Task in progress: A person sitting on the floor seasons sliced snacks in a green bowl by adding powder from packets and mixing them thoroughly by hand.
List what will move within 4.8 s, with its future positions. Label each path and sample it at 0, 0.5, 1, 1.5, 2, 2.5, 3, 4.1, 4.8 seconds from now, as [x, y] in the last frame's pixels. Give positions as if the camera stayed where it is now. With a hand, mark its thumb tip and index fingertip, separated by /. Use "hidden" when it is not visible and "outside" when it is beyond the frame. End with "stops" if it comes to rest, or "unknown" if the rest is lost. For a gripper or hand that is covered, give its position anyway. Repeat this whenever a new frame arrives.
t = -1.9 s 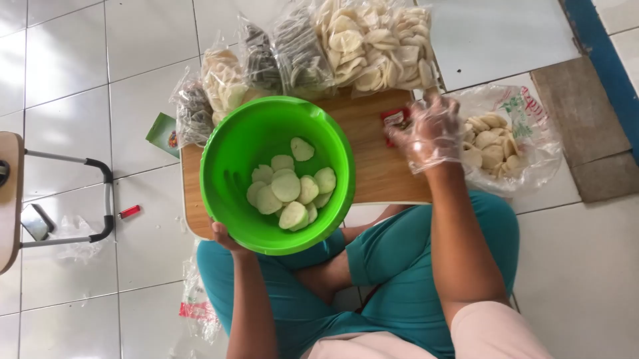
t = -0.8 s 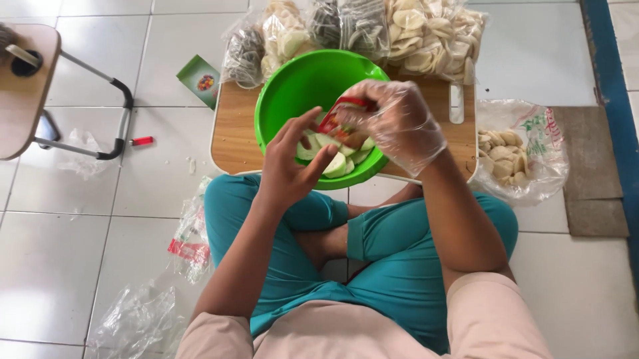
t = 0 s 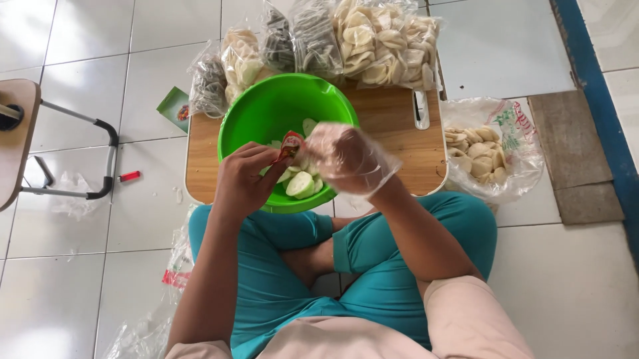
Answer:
red seasoning packet: [291, 148] [292, 152] [291, 152] [289, 148] [297, 147] [299, 152] [293, 153] [284, 130] [281, 159]
left hand: [286, 157]/[286, 163] [282, 160]/[284, 163] [293, 161]/[281, 174] [299, 162]/[290, 169] [305, 158]/[289, 174] [292, 164]/[284, 175] [282, 166]/[277, 172] [273, 131]/[270, 133] [274, 157]/[271, 165]
right hand: [292, 160]/[303, 162] [311, 153]/[318, 157] [310, 154]/[310, 157] [316, 127]/[323, 130] [322, 129]/[314, 132] [319, 148]/[327, 152] [311, 148]/[322, 146] [284, 145]/[288, 149] [283, 168]/[294, 176]

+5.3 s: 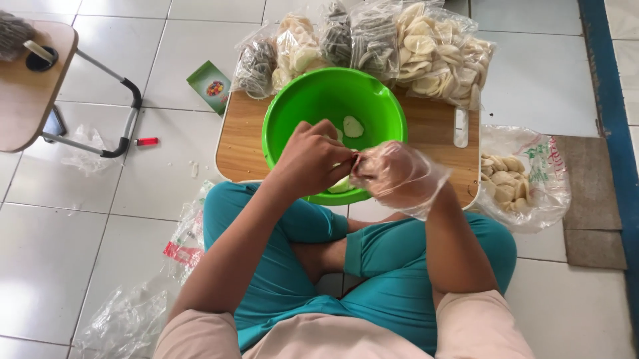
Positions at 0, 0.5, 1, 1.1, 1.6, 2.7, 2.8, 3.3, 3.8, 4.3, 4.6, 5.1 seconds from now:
red seasoning packet: [356, 163] [337, 153] [332, 148] [334, 144] [339, 134] [312, 159] [320, 148] [327, 157] [330, 155] [332, 155] [330, 164] [325, 169]
left hand: [359, 163]/[348, 168] [334, 155]/[321, 161] [322, 152]/[315, 157] [325, 149]/[318, 158] [331, 145]/[323, 150] [306, 150]/[304, 154] [311, 152]/[309, 157] [322, 148]/[322, 152] [325, 147]/[327, 148] [330, 152]/[332, 154] [328, 157]/[328, 160] [322, 165]/[322, 168]
right hand: [370, 161]/[377, 163] [341, 160]/[349, 171] [367, 151]/[368, 155] [375, 149]/[373, 156] [364, 136]/[370, 143] [336, 162]/[338, 175] [344, 161]/[352, 163] [321, 169]/[330, 168] [342, 166]/[343, 172] [332, 160]/[346, 169] [332, 166]/[343, 172] [328, 176]/[335, 180]

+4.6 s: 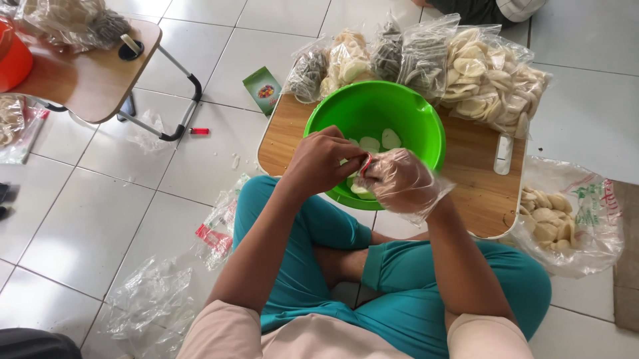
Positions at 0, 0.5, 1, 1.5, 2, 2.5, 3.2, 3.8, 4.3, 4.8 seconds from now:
green plastic bowl: [374, 145] [374, 145] [374, 145] [374, 145] [374, 145] [374, 145] [357, 141] [371, 175] [364, 185] [362, 193]
red seasoning packet: [365, 167] [361, 170] [368, 170] [406, 156] [385, 151] [397, 144] [432, 152] stops
batch of pale round snack slices: [367, 152] [367, 152] [367, 152] [367, 152] [367, 152] [367, 152] [352, 163] [318, 175] [287, 176] [319, 198]
left hand: [365, 158]/[364, 162] [358, 166]/[357, 169] [364, 167]/[362, 169] [405, 150]/[398, 156] [384, 150]/[385, 149] [357, 155]/[358, 137] [311, 163]/[299, 141] [316, 202]/[309, 152] [305, 211]/[298, 167] [306, 219]/[302, 177]
right hand: [366, 171]/[376, 178] [361, 180]/[368, 184] [368, 187]/[371, 189] [403, 191]/[406, 192] [390, 175]/[392, 176] [412, 152]/[413, 162] [450, 138]/[472, 131] [351, 194]/[375, 146] [305, 220]/[305, 180] [358, 170]/[375, 149]

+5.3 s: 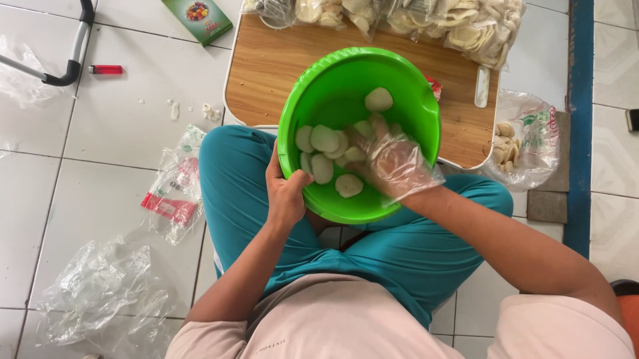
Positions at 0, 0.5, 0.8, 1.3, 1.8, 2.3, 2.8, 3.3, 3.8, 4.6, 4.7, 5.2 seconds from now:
green plastic bowl: [359, 135] [362, 132] [359, 133] [362, 138] [366, 144] [382, 158] [386, 132] [392, 100] [392, 97] [383, 105] stops
batch of pale round snack slices: [339, 149] [357, 141] [364, 131] [346, 149] [343, 172] [357, 165] [377, 135] [388, 109] [390, 98] [381, 114] [387, 108] [389, 122]
left hand: [312, 177]/[302, 134] [310, 173]/[300, 142] [315, 172]/[305, 140] [316, 168]/[309, 139] [320, 167]/[309, 140] [330, 175]/[315, 151] [316, 143]/[310, 115] [306, 135]/[296, 90] [317, 120]/[311, 83] [315, 121]/[301, 86] [315, 121]/[297, 83] [313, 134]/[297, 91]
right hand: [346, 166]/[349, 134] [316, 186]/[307, 155] [363, 134]/[364, 112] [362, 193]/[355, 142] [344, 185]/[334, 167] [452, 163]/[464, 131] [467, 154]/[475, 138] [490, 151]/[509, 125] [484, 145]/[498, 121] [473, 143]/[482, 116] [478, 143]/[489, 118] [479, 151]/[496, 122]

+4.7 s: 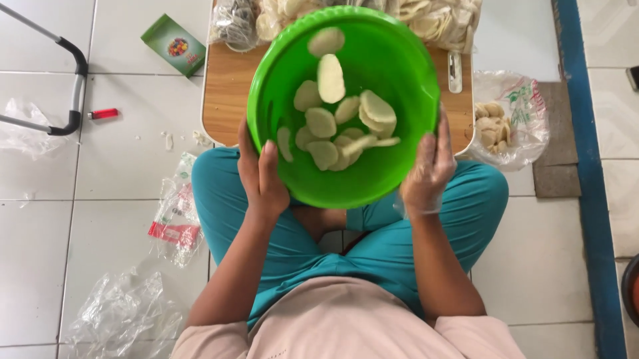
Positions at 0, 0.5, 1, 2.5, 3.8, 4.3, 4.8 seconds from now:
green plastic bowl: [343, 108] [343, 111] [333, 115] [356, 124] [340, 98] [358, 88] [351, 85]
batch of pale round snack slices: [337, 116] [341, 128] [336, 129] [366, 146] [342, 94] [363, 88] [351, 74]
left hand: [265, 139]/[246, 106] [263, 152]/[245, 114] [254, 155]/[237, 118] [305, 161]/[273, 127] [281, 152]/[263, 119] [291, 139]/[285, 116] [293, 153]/[284, 136]
right hand: [430, 136]/[441, 109] [434, 143]/[447, 112] [419, 139]/[430, 113] [442, 127]/[448, 107] [419, 142]/[441, 109] [444, 135]/[481, 100] [432, 130]/[458, 100]

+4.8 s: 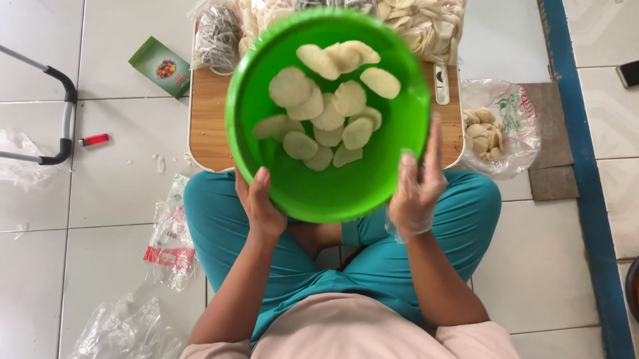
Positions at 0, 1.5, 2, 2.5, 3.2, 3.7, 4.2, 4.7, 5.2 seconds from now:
green plastic bowl: [329, 115] [331, 125] [332, 119] [332, 127] [356, 176] [361, 182] [346, 188] stops
batch of pale round snack slices: [327, 105] [333, 139] [332, 130] [332, 142] [333, 180] [340, 206] [355, 198] [331, 187] [343, 189]
left hand: [274, 185]/[263, 171] [276, 164]/[271, 143] [283, 196]/[273, 185] [281, 162]/[275, 136] [303, 211]/[301, 176] [304, 205]/[304, 187] [291, 212]/[292, 185] [289, 216]/[289, 185] [294, 214]/[285, 174]
right hand: [414, 156]/[438, 124] [407, 163]/[430, 126] [416, 163]/[446, 130] [406, 159]/[436, 123] [334, 213]/[316, 170] [326, 216]/[334, 180] [349, 212]/[340, 195] [354, 187]/[351, 161] [320, 204]/[314, 189]

